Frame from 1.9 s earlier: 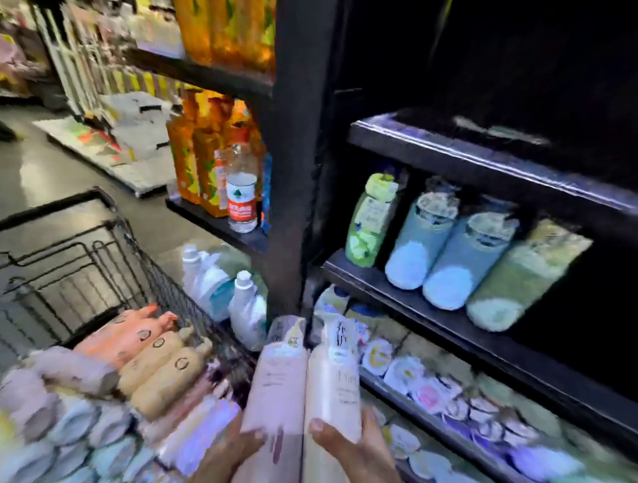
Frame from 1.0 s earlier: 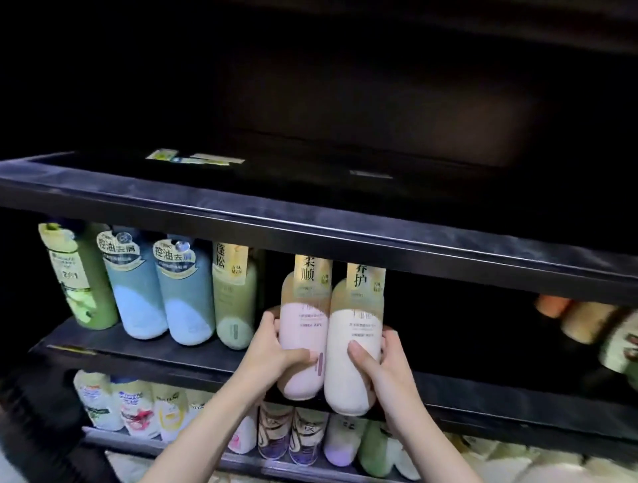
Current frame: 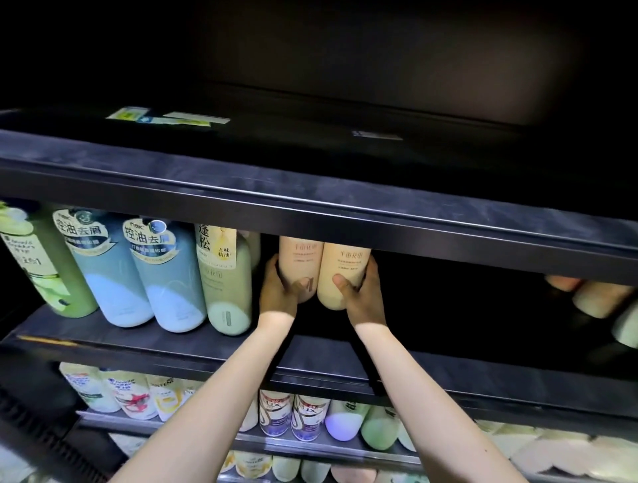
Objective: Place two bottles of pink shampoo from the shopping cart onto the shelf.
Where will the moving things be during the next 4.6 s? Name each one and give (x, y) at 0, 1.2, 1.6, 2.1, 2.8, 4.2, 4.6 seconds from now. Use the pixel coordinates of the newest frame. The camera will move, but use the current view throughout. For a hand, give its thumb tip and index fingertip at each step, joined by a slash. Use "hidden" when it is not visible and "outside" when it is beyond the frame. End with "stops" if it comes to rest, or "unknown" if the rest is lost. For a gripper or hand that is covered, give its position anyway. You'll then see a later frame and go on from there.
pink shampoo bottle: (300, 264) (269, 283) stops
pale pinkish-white shampoo bottle: (342, 272) (325, 280) stops
left hand: (304, 282)/(280, 255) outside/(123, 437) outside unknown
right hand: (329, 274)/(357, 254) (193, 450)/(211, 398) outside unknown

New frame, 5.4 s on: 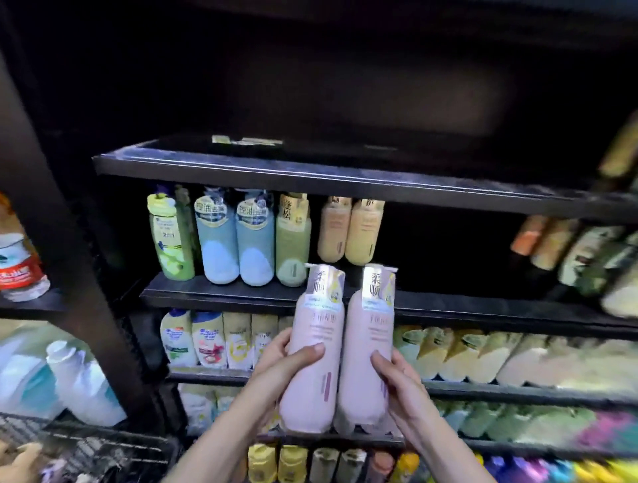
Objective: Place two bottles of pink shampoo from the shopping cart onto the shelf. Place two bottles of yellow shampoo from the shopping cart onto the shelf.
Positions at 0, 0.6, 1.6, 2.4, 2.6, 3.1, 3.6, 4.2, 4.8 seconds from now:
pink shampoo bottle: (314, 354) (347, 259) (342, 241) (336, 237) stops
pink shampoo bottle: (367, 349) (384, 259) (377, 240) (370, 237) stops
left hand: (325, 354)/(318, 339) (352, 269)/(340, 255) (345, 269)/(327, 253) (345, 254)/(315, 251) (344, 273)/(321, 259) (244, 446)/(219, 412) outside outside outside
right hand: (366, 361)/(357, 345) (379, 275)/(384, 263) (371, 251)/(380, 240) (359, 247)/(372, 234) (365, 261)/(378, 248) (278, 393)/(272, 369) outside outside outside

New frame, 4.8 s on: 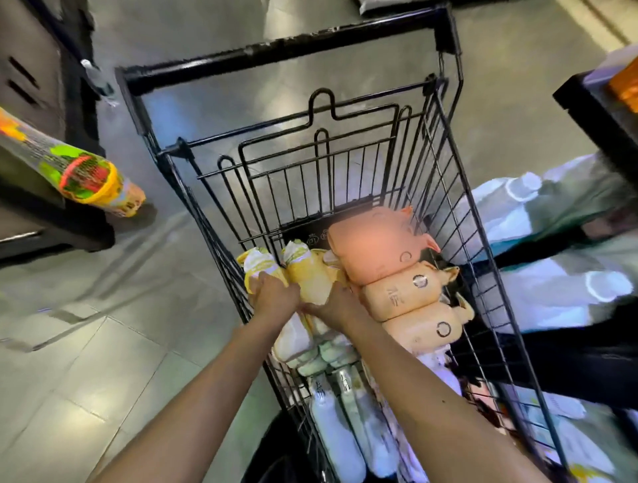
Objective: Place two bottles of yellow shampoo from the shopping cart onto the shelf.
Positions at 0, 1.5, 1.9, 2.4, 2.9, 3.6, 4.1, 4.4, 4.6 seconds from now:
yellow pump shampoo bottle: (277, 304) (421, 421) outside hidden hidden hidden hidden hidden hidden
yellow pump shampoo bottle: (312, 282) outside outside hidden hidden hidden hidden hidden hidden
left hand: (295, 282)/(260, 270) (455, 458)/(409, 421) outside unknown
right hand: (297, 303)/(336, 283) outside outside unknown

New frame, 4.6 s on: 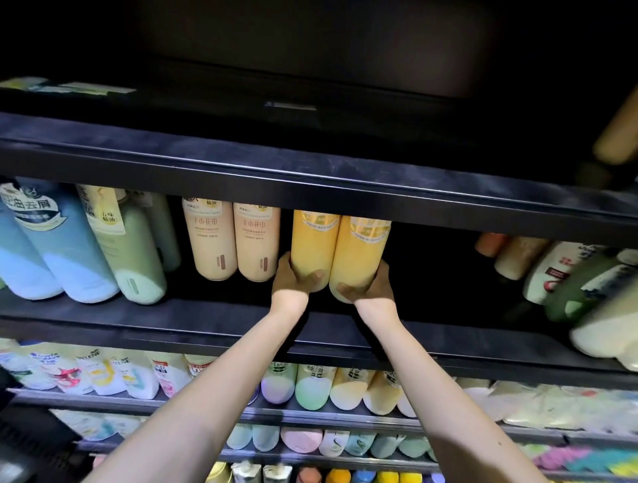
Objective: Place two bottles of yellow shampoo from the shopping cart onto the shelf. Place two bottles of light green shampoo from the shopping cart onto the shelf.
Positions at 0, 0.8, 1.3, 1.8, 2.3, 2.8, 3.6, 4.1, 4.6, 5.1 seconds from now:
pink shampoo bottle: (210, 239) (210, 239) (210, 239) (210, 239) (212, 234) (210, 238) (197, 250) stops
pink shampoo bottle: (257, 241) (257, 241) (257, 241) (257, 241) (261, 241) (262, 244) (249, 253) stops
yellow pump shampoo bottle: (358, 257) (358, 255) (359, 244) stops
left hand: (323, 272)/(300, 254) (319, 278)/(294, 256) (313, 294)/(295, 271) (230, 287)/(197, 271) (231, 267)/(205, 248) (219, 281)/(200, 260) (114, 436)/(79, 403) outside outside outside
right hand: (337, 287)/(362, 264) (341, 283)/(369, 256) (343, 285)/(368, 264) (258, 289)/(273, 282) (251, 265)/(283, 247) (250, 277)/(273, 260) (161, 417)/(174, 366) outside outside outside

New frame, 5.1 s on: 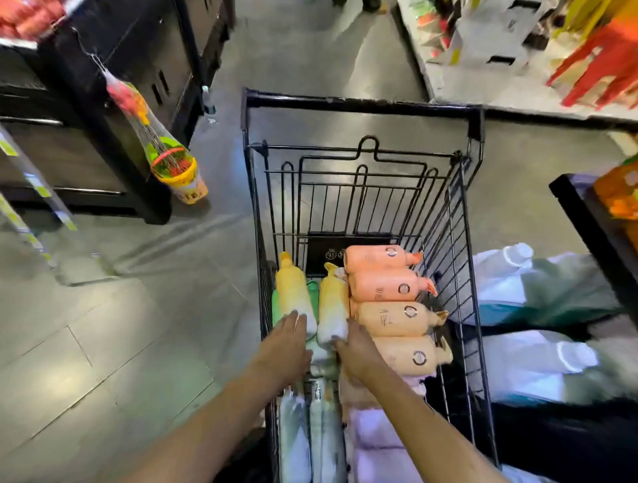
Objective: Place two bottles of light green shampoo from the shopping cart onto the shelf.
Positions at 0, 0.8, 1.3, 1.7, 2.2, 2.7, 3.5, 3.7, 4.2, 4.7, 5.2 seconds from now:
yellow pump shampoo bottle: (295, 296) (290, 294) (302, 314) (380, 447) hidden hidden hidden hidden hidden hidden hidden
yellow pump shampoo bottle: (333, 304) (328, 318) (372, 457) outside hidden hidden hidden hidden hidden hidden hidden
left hand: (312, 342)/(304, 305) (311, 297)/(273, 286) (331, 310)/(307, 319) (414, 482)/(388, 444) unknown
right hand: (332, 339)/(343, 323) (316, 325)/(348, 327) unknown

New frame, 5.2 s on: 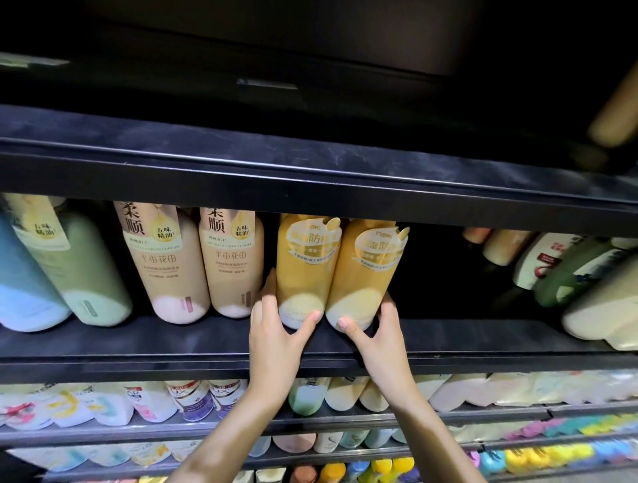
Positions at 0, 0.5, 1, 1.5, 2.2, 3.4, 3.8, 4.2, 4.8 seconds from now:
yellow pump shampoo bottle: (305, 271) (313, 260) hidden hidden hidden hidden hidden hidden hidden
yellow pump shampoo bottle: (363, 275) (373, 266) hidden hidden hidden hidden hidden hidden hidden
left hand: (317, 313)/(283, 317) outside/(231, 461) outside unknown
right hand: (339, 319)/(361, 295) outside/(271, 455) outside unknown

